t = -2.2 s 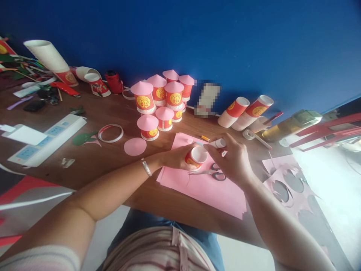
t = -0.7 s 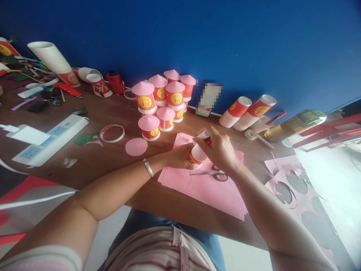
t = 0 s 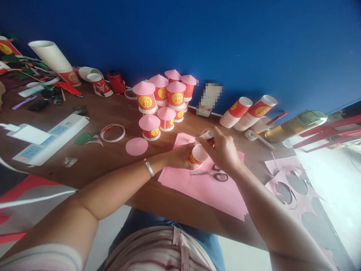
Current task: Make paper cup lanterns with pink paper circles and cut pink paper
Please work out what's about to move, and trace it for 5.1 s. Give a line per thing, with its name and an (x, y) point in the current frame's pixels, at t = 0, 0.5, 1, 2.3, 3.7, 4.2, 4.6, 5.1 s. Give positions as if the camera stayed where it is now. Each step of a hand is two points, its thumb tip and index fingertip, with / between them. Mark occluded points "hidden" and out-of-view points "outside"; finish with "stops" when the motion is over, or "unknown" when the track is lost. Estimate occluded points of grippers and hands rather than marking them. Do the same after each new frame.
white glue tube: (205, 136) (202, 139) (204, 140) (223, 147) (205, 156) (218, 151) (212, 158) (205, 154)
left hand: (198, 166)/(205, 158) (198, 166)/(205, 159) (198, 166)/(206, 157) (203, 165)/(205, 145) (201, 159)/(198, 149) unknown
right hand: (196, 138)/(202, 139) (193, 139)/(198, 140) (197, 141)/(201, 141) (225, 144)/(222, 146) (199, 157)/(202, 157) (216, 151)/(216, 151) (216, 156)/(209, 156) (217, 154)/(214, 154)

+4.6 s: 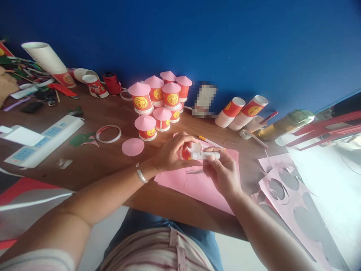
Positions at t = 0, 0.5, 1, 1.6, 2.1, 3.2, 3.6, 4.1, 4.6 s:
white glue tube: (206, 156) (200, 153) (199, 154) (200, 151) (218, 134) (214, 135) (222, 133) (215, 135) (207, 137)
left hand: (202, 166)/(197, 145) (202, 159)/(197, 151) (202, 161)/(196, 153) (199, 155)/(194, 150) (188, 129)/(185, 128) (189, 140)/(192, 140) (193, 138)/(193, 137) (194, 130)/(194, 127) (201, 135)/(200, 132)
right hand: (210, 154)/(204, 154) (211, 152)/(209, 153) (207, 155)/(206, 154) (208, 157)/(212, 154) (224, 138)/(224, 140) (222, 138)/(221, 142) (229, 136)/(226, 140) (222, 137)/(221, 140) (211, 140)/(213, 141)

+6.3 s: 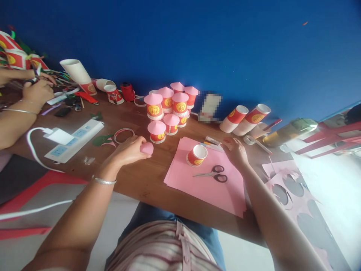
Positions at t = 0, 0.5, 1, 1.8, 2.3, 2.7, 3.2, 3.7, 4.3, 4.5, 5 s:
pink paper cone roof: (147, 149) (142, 152) (177, 145) (223, 141) (204, 148) (202, 150) stops
left hand: (148, 154)/(145, 147) (148, 151)/(141, 147) (173, 146)/(165, 142) (227, 140)/(220, 128) (203, 147)/(198, 140) (199, 151)/(192, 148) (200, 146)/(191, 149) stops
right hand: (222, 144)/(222, 140) (224, 147)/(224, 144) (219, 154)/(217, 153) (233, 146)/(231, 150) (213, 149)/(214, 157) (211, 151)/(213, 160) (209, 151)/(210, 161) stops

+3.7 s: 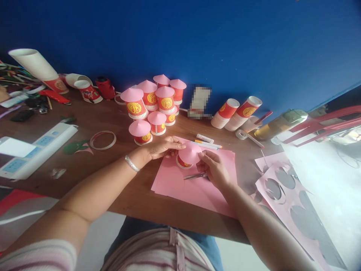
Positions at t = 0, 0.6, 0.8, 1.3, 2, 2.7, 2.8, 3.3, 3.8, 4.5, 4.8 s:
left hand: (188, 147)/(180, 150) (189, 147)/(180, 151) (188, 147)/(179, 150) (188, 147)/(179, 150) (193, 142)/(189, 147) (192, 143)/(191, 147) (192, 144)/(192, 146) (190, 142)/(189, 148) (191, 156)/(193, 144) (193, 160)/(191, 148) (193, 156)/(194, 138)
right hand: (199, 152)/(200, 162) (196, 153)/(200, 163) (197, 152)/(200, 163) (197, 153)/(200, 162) (196, 153)/(200, 163) (196, 153)/(200, 162) (196, 153)/(200, 162) (197, 152)/(200, 163) (196, 157)/(195, 144) (193, 156)/(190, 144) (195, 157)/(193, 143)

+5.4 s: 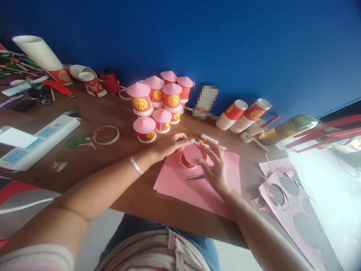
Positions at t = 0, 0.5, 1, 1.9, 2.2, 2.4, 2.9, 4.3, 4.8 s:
left hand: (195, 139)/(187, 146) (194, 152)/(180, 152) (193, 157)/(177, 153) (194, 159)/(185, 156) (193, 158)/(182, 148) (194, 162)/(184, 147) (196, 158)/(189, 144) (199, 161)/(205, 138) (199, 161)/(204, 139)

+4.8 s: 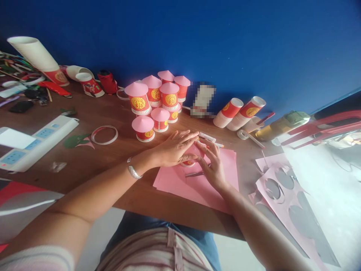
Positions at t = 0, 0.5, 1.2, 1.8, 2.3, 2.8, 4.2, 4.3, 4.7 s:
left hand: (197, 158)/(202, 137) (199, 159)/(202, 138) (196, 158)/(199, 138) (197, 159)/(201, 138) (198, 160)/(201, 139) (202, 160)/(207, 137) (200, 161)/(202, 137) (200, 160)/(201, 137) (197, 154)/(199, 129)
right hand: (196, 156)/(195, 142) (199, 156)/(196, 144) (187, 170)/(200, 144) (189, 171)/(203, 143) (191, 169)/(204, 143) (220, 151)/(211, 146) (185, 171)/(198, 143) (185, 171)/(198, 143) (194, 167)/(200, 156)

